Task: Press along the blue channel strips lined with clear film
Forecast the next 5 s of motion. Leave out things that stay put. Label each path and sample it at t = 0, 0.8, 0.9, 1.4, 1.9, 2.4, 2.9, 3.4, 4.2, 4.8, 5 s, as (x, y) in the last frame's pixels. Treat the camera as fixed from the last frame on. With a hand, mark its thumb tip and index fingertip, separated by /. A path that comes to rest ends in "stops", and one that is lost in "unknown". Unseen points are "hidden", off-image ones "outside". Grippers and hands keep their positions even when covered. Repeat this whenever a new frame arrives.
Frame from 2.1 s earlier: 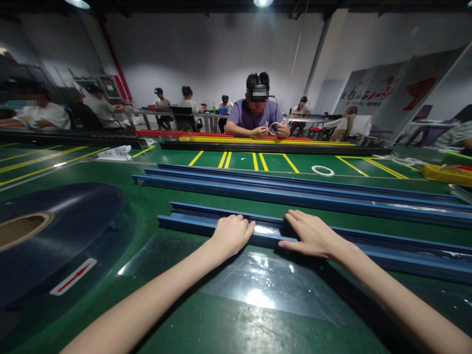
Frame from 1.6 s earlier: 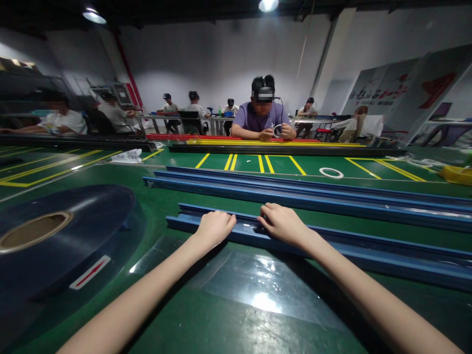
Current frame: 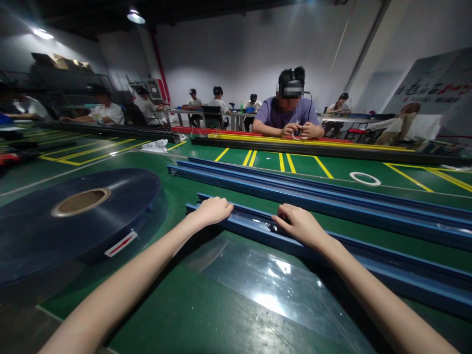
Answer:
blue channel strip: (328, 250) (328, 249) (328, 249) (333, 252) (340, 256) (346, 258) (339, 250) (330, 237) (327, 232) (324, 224) (321, 222)
left hand: (231, 206)/(227, 216) (217, 204)/(212, 211) (215, 202)/(209, 208) (231, 201)/(225, 209) (308, 239)/(308, 226) (335, 242)/(320, 235) (304, 225)/(297, 222) (264, 203)/(264, 200) (258, 200)/(257, 197) (252, 194)/(256, 186) (251, 192)/(252, 186)
right hand: (274, 217)/(282, 223) (274, 217)/(282, 223) (274, 217)/(283, 223) (274, 216)/(281, 223) (316, 212)/(316, 218) (343, 227)/(341, 229) (367, 233)/(361, 235) (395, 237)/(386, 238) (379, 230)/(375, 233) (360, 219)/(358, 206) (354, 215)/(352, 208)

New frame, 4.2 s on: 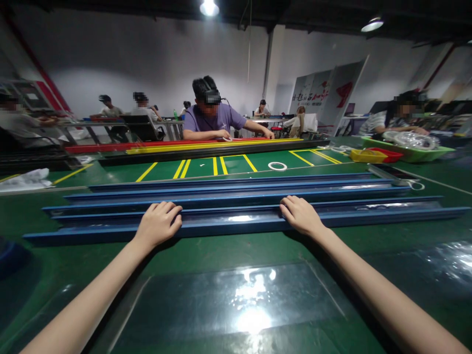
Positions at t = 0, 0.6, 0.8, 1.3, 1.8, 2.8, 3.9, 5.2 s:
blue channel strip: (254, 220) (251, 214) (250, 213) (248, 210) (246, 207) (241, 205) (241, 206) (246, 203)
blue channel strip: (251, 202) (251, 202) (251, 202) (248, 196) (246, 192) (242, 190) (237, 199) (237, 199)
left hand: (180, 215)/(183, 212) (174, 210)/(179, 199) (174, 208)/(177, 200) (176, 204)/(175, 198) (176, 201)/(176, 196) (191, 184)/(191, 181) (231, 174)/(226, 175) (229, 207)/(227, 188)
right hand: (280, 207)/(281, 209) (268, 202)/(267, 192) (265, 201)/(265, 194) (263, 197)/(265, 195) (262, 191)/(263, 191) (261, 177)/(260, 175) (247, 177)/(249, 174) (258, 204)/(259, 187)

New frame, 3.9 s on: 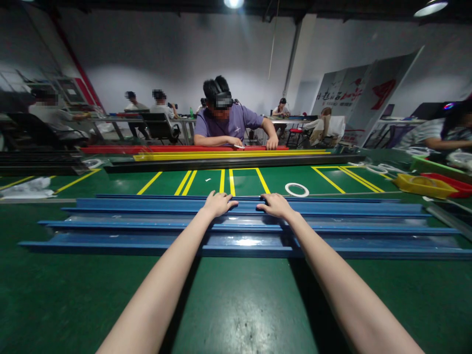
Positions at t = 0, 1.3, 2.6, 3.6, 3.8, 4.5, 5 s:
blue channel strip: (247, 243) (253, 262) (242, 280) (205, 276) (175, 278) (150, 282) (117, 284)
left hand: (238, 202)/(233, 199) (228, 270)/(228, 238) (200, 284)/(204, 258) (258, 273)/(255, 263) (228, 269)/(229, 256) (219, 277)/(223, 259) (231, 273)/(231, 264)
right hand: (257, 206)/(261, 200) (269, 273)/(272, 242) (233, 298)/(243, 262) (340, 292)/(332, 281) (342, 287)/(333, 272) (309, 275)/(307, 276) (264, 283)/(263, 267)

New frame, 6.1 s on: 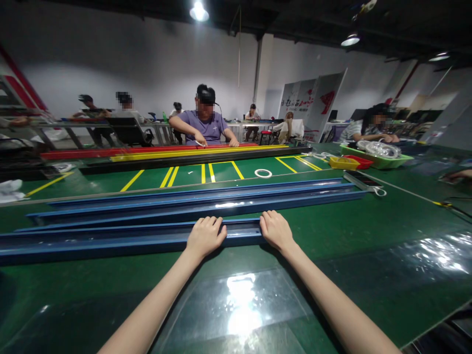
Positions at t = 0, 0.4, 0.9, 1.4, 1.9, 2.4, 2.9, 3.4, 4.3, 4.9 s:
blue channel strip: (122, 243) (116, 243) (111, 244) (115, 244) (116, 245) (117, 245) (122, 246) (117, 248) stops
clear plastic film strip: (289, 295) (289, 295) (289, 295) (289, 295) (283, 292) (284, 289) (273, 275) (238, 236) (223, 231) (219, 222)
left hand: (225, 226)/(222, 222) (223, 226)/(221, 222) (223, 226)/(223, 221) (222, 225)/(224, 220) (223, 225)/(224, 220) (223, 225)/(223, 220) (229, 226)/(230, 229) (209, 231)/(207, 234) (186, 216)/(189, 217) (166, 218)/(177, 216)
right hand: (261, 217)/(263, 223) (261, 216)/(263, 222) (262, 218)/(262, 221) (259, 225)/(259, 216) (247, 281)/(255, 272) (255, 289)/(257, 278) (256, 255)/(254, 259) (268, 224)/(264, 226) (252, 233)/(250, 213) (263, 223)/(263, 217)

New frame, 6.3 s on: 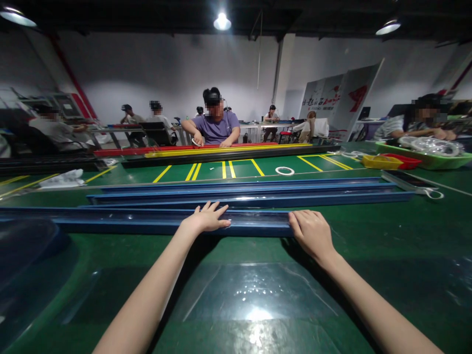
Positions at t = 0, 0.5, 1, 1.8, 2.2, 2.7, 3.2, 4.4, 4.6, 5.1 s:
blue channel strip: (147, 221) (149, 222) (149, 222) (153, 222) (153, 223) (151, 223) (149, 227) (154, 227) (152, 226) (156, 227)
clear plastic film strip: (203, 218) (190, 217) (189, 216) (187, 218) (186, 218) (181, 219) (176, 221) (174, 219) stops
left hand: (230, 223)/(227, 207) (252, 224)/(252, 209) (230, 226)/(235, 210) (248, 225)/(248, 211) (241, 224)/(241, 209) unknown
right hand: (289, 216)/(291, 222) (267, 238)/(261, 221) (284, 220)/(283, 223) (276, 228)/(270, 218) (290, 216)/(289, 219) (293, 214)/(295, 223) (291, 216)/(293, 224) (270, 236)/(263, 225) (275, 231)/(268, 224) (274, 232)/(271, 228)

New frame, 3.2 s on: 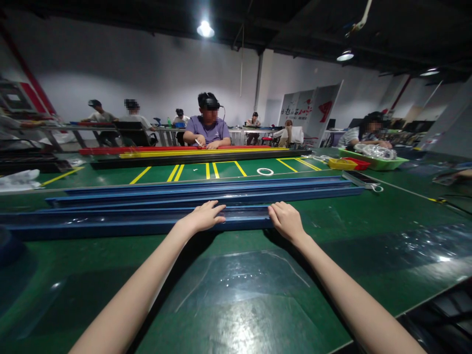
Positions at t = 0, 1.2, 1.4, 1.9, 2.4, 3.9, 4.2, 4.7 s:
blue channel strip: (129, 225) (134, 223) (132, 223) (136, 224) (136, 223) (141, 223) stops
clear plastic film strip: (159, 218) (156, 215) (154, 215) (154, 215) (153, 216) stops
left hand: (224, 218)/(225, 205) (240, 213)/(240, 207) (236, 216)/(236, 205) (229, 211)/(230, 207) (228, 217)/(229, 207) (246, 222)/(243, 216) (245, 221)/(244, 216) (246, 222)/(239, 217)
right hand: (269, 208)/(272, 215) (251, 227)/(245, 218) (256, 222)/(250, 216) (254, 223)/(252, 220) (262, 214)/(264, 218) (292, 209)/(285, 204) (292, 216)/(281, 209) (291, 218)/(278, 213)

